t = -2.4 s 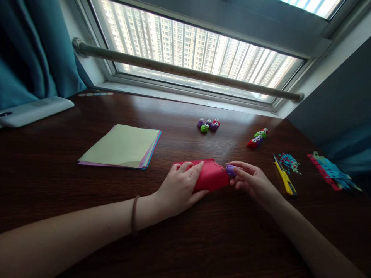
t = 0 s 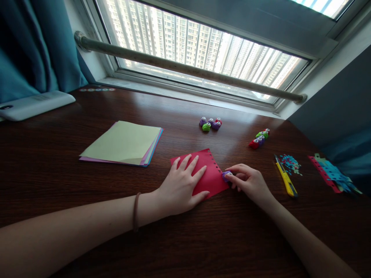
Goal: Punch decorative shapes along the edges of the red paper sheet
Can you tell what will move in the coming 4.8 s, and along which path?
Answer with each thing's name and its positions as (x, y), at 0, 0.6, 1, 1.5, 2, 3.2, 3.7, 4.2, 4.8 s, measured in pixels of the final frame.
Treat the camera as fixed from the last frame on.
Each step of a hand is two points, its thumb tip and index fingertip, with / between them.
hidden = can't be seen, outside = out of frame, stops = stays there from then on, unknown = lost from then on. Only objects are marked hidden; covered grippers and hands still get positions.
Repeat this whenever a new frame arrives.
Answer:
left hand: (208, 193)/(206, 168) (207, 194)/(208, 168) (207, 192)/(210, 166) (206, 191)/(209, 166) (206, 192)/(210, 166) (264, 219)/(262, 171) (253, 222)/(250, 169) (245, 209)/(250, 168) (212, 197)/(218, 173)
right hand: (226, 175)/(225, 173) (231, 188)/(227, 181) stops

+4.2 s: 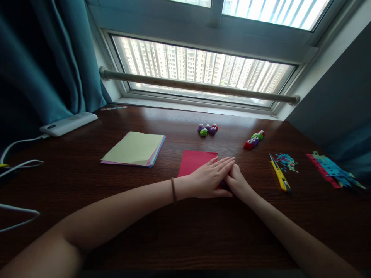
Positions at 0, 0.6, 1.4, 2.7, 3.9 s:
purple craft punch: hidden (223, 176) (243, 149) stops
tiny red paper cutout: hidden hidden (223, 180) (223, 175) (272, 144)
left hand: (233, 199)/(237, 163) (206, 190)/(211, 170) unknown
right hand: (219, 171)/(217, 163) (224, 180)/(222, 173) (241, 150)/(247, 146) (222, 173)/(223, 173) (272, 144)/(276, 141)

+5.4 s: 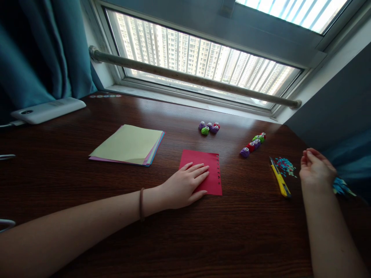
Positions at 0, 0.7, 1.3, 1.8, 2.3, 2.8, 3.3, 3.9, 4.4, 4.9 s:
red paper sheet: (201, 172) (201, 172) (201, 172) (201, 172) (199, 172) (197, 172) (197, 170) (196, 170) stops
green craft punch: (205, 130) (205, 130) (203, 131) (207, 133) (227, 164) (229, 166) (226, 175) (223, 174) (220, 176) (217, 178)
left hand: (206, 193)/(212, 174) (206, 193)/(211, 173) (206, 195)/(209, 173) (206, 195)/(208, 173) (206, 192)/(210, 170) (205, 190)/(208, 171) (205, 187)/(207, 170) (205, 187)/(206, 168) stops
right hand: (305, 154)/(312, 150) (288, 149)/(292, 147) (202, 132)/(209, 128) (205, 136)/(209, 129) (226, 172)/(225, 159) (229, 175)/(225, 164) (228, 185)/(222, 172) (225, 184)/(221, 171) (223, 184)/(220, 174) (220, 186)/(217, 176)

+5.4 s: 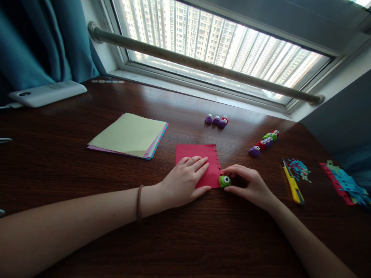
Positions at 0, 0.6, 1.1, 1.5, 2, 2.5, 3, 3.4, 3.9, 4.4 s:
left hand: (209, 187)/(211, 164) (217, 221)/(232, 181) (225, 232)/(233, 186) (224, 230)/(234, 185) (247, 187)/(246, 172) (298, 182)/(275, 187) (290, 179)/(265, 196) (286, 179)/(264, 197) (296, 167)/(282, 188) (223, 172)/(225, 165)
right hand: (226, 189)/(223, 174) (226, 176)/(224, 162) (226, 175)/(224, 162) (226, 175)/(224, 161) (223, 176)/(222, 163) (219, 155)/(220, 168) (237, 153)/(229, 166) (228, 161)/(224, 172) (229, 159)/(221, 164) (226, 190)/(227, 175)

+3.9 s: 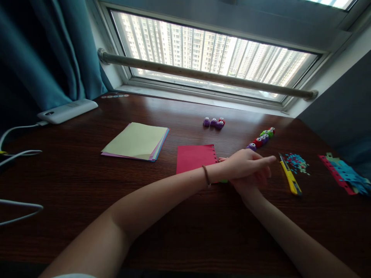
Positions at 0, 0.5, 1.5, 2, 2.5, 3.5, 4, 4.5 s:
green craft punch: (224, 181) (223, 176) (230, 164) (248, 148) stops
left hand: (280, 157)/(270, 177) (218, 167)/(221, 161) (209, 171)/(225, 158) (213, 173)/(225, 159) (213, 177)/(225, 164) (212, 177)/(224, 163) (222, 183)/(221, 170) (223, 182)/(220, 176)
right hand: (226, 157)/(220, 162) (224, 185)/(224, 171) (234, 177)/(233, 164) (247, 152)/(251, 147) (250, 150)/(259, 148) (223, 176)/(224, 177) (227, 171)/(229, 172) (229, 169)/(227, 165)

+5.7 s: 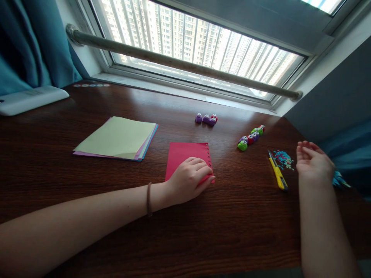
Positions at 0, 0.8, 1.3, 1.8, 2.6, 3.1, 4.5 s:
red paper sheet: (189, 163) (189, 163) (189, 163) (190, 163) (196, 187) (199, 190) (201, 185)
left hand: (213, 178)/(211, 179) (213, 178)/(211, 180) (213, 178)/(212, 179) (198, 169)/(204, 161) (203, 185)/(193, 167) (200, 181)/(193, 162) (215, 225)/(221, 202)
right hand: (300, 150)/(310, 144) (307, 148)/(316, 147) (306, 148)/(313, 146) (275, 140)/(275, 138) (269, 141)/(269, 139) (268, 141)/(267, 140) (223, 142)/(221, 141)

